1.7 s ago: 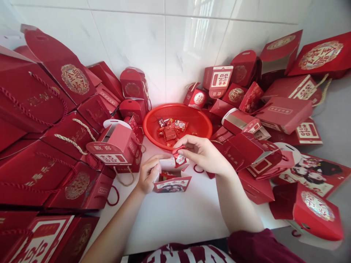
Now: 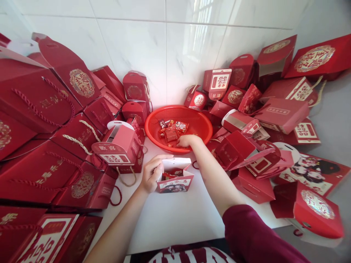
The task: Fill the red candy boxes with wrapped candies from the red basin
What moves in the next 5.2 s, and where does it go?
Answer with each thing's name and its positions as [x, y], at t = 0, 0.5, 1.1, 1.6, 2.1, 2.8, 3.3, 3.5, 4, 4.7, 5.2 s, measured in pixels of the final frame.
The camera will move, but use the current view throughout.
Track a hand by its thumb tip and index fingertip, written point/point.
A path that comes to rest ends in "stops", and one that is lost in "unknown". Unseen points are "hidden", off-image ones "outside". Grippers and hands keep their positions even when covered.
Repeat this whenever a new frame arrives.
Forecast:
small red printed candy: hidden hidden hidden [178, 134] [186, 142] [185, 145] [177, 148] [177, 149] [178, 151] [175, 153] [177, 158]
left hand: [162, 165]/[163, 175] [162, 165]/[163, 175] [162, 165]/[162, 175] [162, 165]/[162, 175] [161, 164]/[162, 175] [180, 152]/[179, 147] [175, 150]/[171, 155] [172, 150]/[170, 158] [175, 152]/[175, 156] [175, 150]/[172, 160] [165, 142]/[167, 153]
right hand: [175, 146]/[177, 145] [176, 149]/[178, 147] [177, 150]/[179, 147] [174, 139]/[174, 137] [189, 139]/[192, 135] [194, 140]/[196, 139] [179, 149]/[180, 150] [178, 148]/[182, 154] [178, 150]/[184, 156] [177, 150]/[179, 156] [177, 159]/[181, 160]

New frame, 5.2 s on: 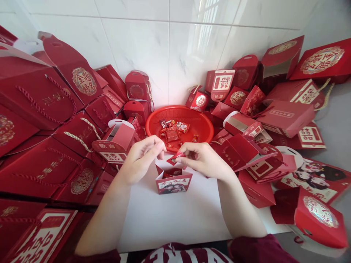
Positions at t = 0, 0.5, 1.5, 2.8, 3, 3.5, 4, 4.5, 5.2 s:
red candy box with couple picture: [173, 179] [173, 179] [173, 182] [120, 195] [115, 190] [116, 184] stops
left hand: [164, 143]/[165, 153] [161, 155]/[159, 154] [162, 177]/[165, 171] [107, 201]/[104, 204] [101, 198]/[97, 199] [107, 188]/[101, 190] [105, 191]/[95, 187] [147, 190]/[150, 191] [183, 186]/[187, 173]
right hand: [176, 159]/[179, 161] [196, 153]/[192, 154] [184, 176]/[181, 172] [185, 171]/[182, 171] [184, 172]/[181, 172] [183, 174]/[178, 173] [182, 175]/[178, 174] [187, 169]/[183, 168] [249, 152]/[250, 149]

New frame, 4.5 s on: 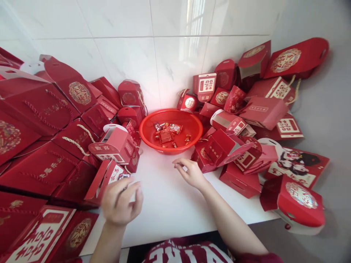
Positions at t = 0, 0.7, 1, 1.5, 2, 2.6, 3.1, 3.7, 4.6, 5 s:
dark red candy box with cord handles: [224, 148] [220, 150] [181, 172] [172, 181] [171, 182] [171, 181] [163, 186] [170, 180] [172, 184] [172, 189]
left hand: [138, 186]/[139, 185] [176, 184]/[180, 171] [164, 170]/[168, 161] [168, 185]/[173, 164] [163, 181]/[171, 170] [165, 180]/[169, 175] [145, 175]/[146, 188] [160, 177]/[153, 179] [163, 179]/[171, 169] [162, 176]/[167, 167]
right hand: [177, 167]/[173, 166] [225, 145]/[225, 143] [190, 167]/[188, 165] [176, 188]/[172, 185] [176, 196]/[168, 178] [183, 191]/[175, 177] [171, 184]/[182, 187] [178, 176]/[184, 180] [176, 171]/[177, 167] [176, 211]/[168, 166]

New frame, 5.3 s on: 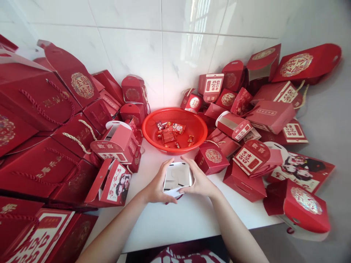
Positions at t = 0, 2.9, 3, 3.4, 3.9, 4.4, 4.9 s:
dark red candy box with cord handles: [177, 179] [174, 173] stops
left hand: [177, 200]/[172, 159] [175, 186]/[172, 160] stops

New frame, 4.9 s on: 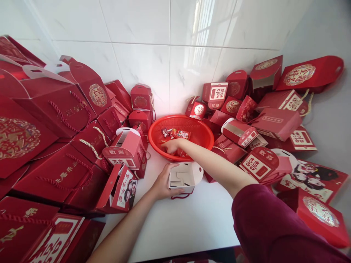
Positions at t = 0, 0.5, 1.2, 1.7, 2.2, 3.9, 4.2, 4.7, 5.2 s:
dark red candy box with cord handles: [182, 179] [183, 180] [183, 178] [183, 178] [185, 180] [184, 177] [185, 177] [189, 185] [193, 186]
red patterned candy packet: hidden hidden [174, 149] [174, 148] [178, 161] [186, 183] stops
left hand: [183, 192]/[179, 165] [182, 190]/[178, 165] [183, 190]/[179, 165] [183, 191]/[178, 165] [184, 196]/[178, 166] [183, 191]/[177, 162] [184, 189]/[177, 162] [182, 188]/[180, 173] [180, 145]/[182, 137]
right hand: [170, 155]/[160, 154] [180, 162]/[176, 158] [178, 146]/[178, 148] [178, 146]/[180, 151] [179, 155]/[183, 160] unknown

